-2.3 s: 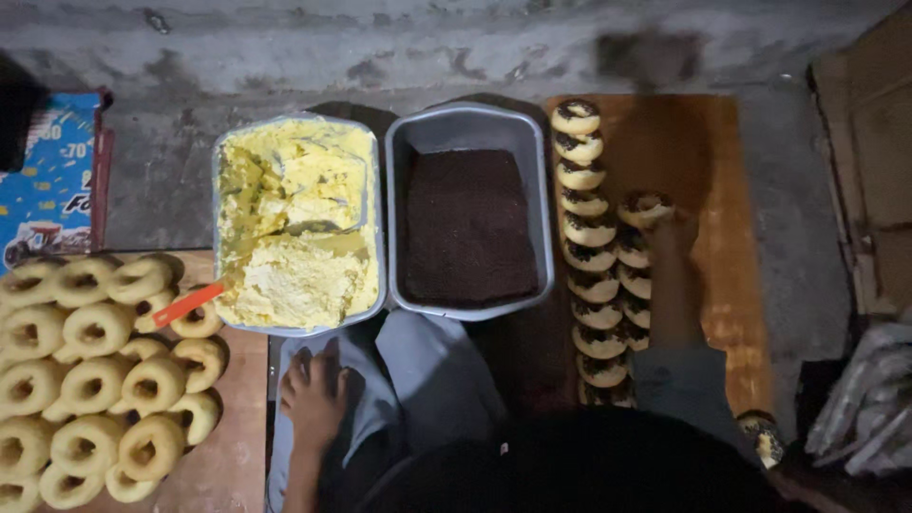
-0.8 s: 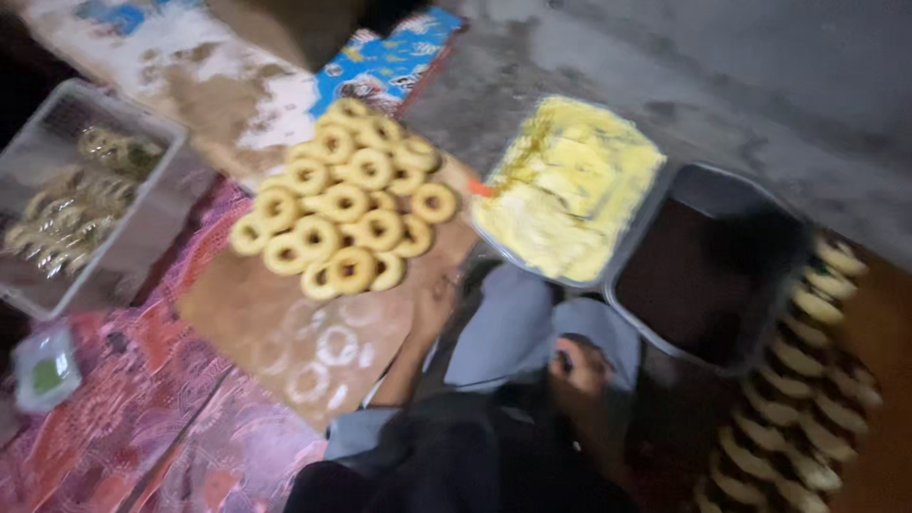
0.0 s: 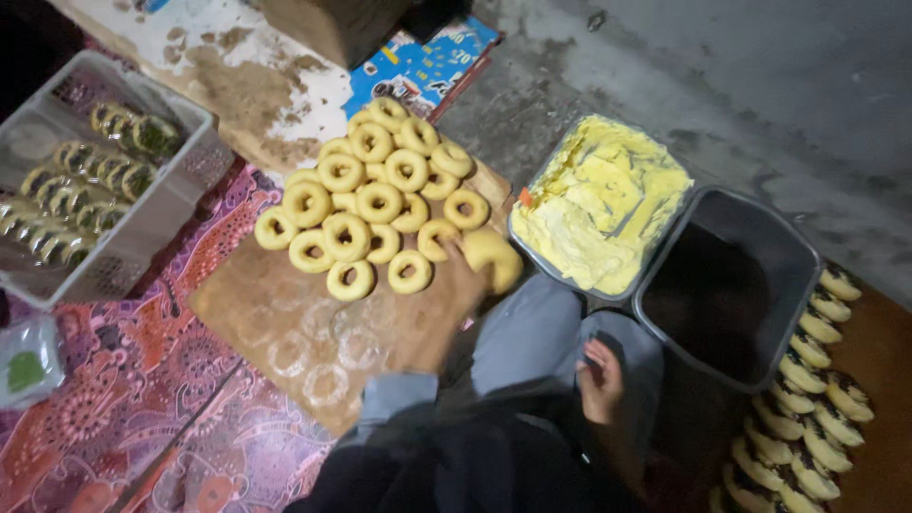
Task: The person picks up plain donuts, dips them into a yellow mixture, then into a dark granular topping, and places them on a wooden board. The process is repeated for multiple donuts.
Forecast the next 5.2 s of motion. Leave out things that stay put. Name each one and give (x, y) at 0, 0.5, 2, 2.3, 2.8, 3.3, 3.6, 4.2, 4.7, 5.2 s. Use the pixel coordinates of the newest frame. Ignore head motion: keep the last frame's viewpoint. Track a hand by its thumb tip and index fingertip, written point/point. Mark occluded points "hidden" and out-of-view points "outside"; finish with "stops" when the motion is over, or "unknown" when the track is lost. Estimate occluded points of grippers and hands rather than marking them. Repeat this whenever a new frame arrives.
golden ring donut: (483, 254) (545, 286) (567, 260) (563, 281) (627, 301) (676, 308) (689, 315) outside (868, 386) (868, 386)
golden ring donut: (503, 269) (519, 291) (533, 286) (532, 289) (556, 307) (562, 331) (547, 327) (524, 329) (550, 333) (621, 371)
left hand: (489, 263)/(466, 240) (507, 266)/(527, 270) (506, 264)/(540, 266) (511, 269)/(546, 268) (531, 282)/(563, 285) (543, 305)/(570, 311) (528, 303)/(555, 306) (508, 303)/(533, 314) (539, 301)/(571, 317) (602, 335)/(614, 355)
right hand: (581, 360)/(594, 338) (540, 308)/(548, 277) (560, 287)/(560, 261) (558, 309)/(559, 279) (606, 328)/(618, 295) (687, 311)/(692, 293) (701, 324)/(706, 308) outside (903, 395)/(901, 395) (665, 360)/(647, 349)

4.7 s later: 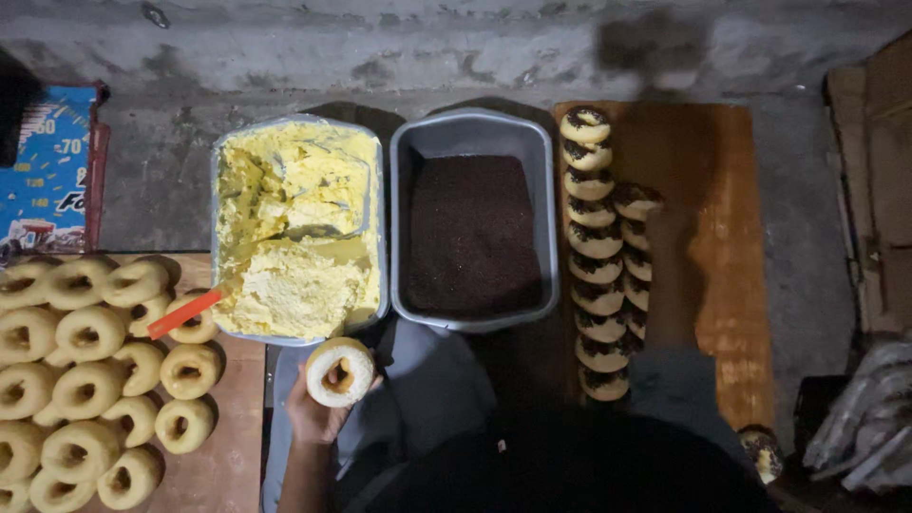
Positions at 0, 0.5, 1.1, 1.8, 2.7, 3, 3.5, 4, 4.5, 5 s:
golden ring donut: (339, 372) (429, 349) (454, 255) (653, 184) (619, 166) stops
golden ring donut: (184, 425) (184, 425) (184, 425) (184, 425) (184, 425) (184, 425) (170, 374) (318, 412) (285, 352) (298, 260)
golden ring donut: (190, 370) (190, 370) (190, 370) (190, 370) (190, 370) (190, 370) (158, 366) (317, 398) (229, 391) (237, 353)
left hand: (298, 360)/(338, 351) (382, 340)/(409, 345) (312, 366)/(333, 353) (306, 369)/(337, 350) (300, 373)/(326, 358) (127, 428)/(128, 426) (188, 355)/(148, 374) (314, 400)/(294, 381) (234, 368)/(246, 361) (233, 349)/(258, 327)
right hand: (645, 199)/(648, 197) (444, 324)/(430, 321) (459, 271)/(450, 260) (672, 188)/(670, 180) (503, 297)/(501, 280) (414, 356)/(403, 345) (392, 369)/(385, 357) (345, 392)/(337, 359) (300, 371)/(285, 343) (307, 270)/(293, 259)

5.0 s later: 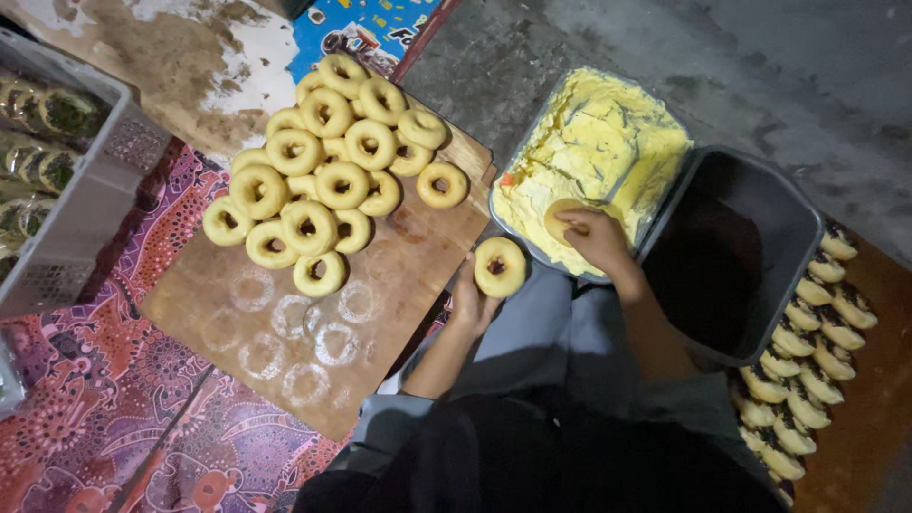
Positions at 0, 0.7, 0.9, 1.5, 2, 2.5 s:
golden ring donut: (569, 221) (507, 264) (564, 224) (552, 296) (663, 301) (737, 370)
golden ring donut: (499, 266) (489, 272) (508, 271) (528, 288) (554, 322) (540, 322)
left hand: (469, 255)/(495, 250) (477, 257)/(504, 248) (481, 265)/(502, 256) (505, 278)/(534, 272) (520, 295)/(545, 298) (497, 294)/(522, 297)
right hand: (567, 233)/(561, 216) (515, 289)/(512, 264) (546, 231)/(552, 211) (548, 332)/(556, 288) (656, 304)/(658, 290) (782, 394)/(767, 374)

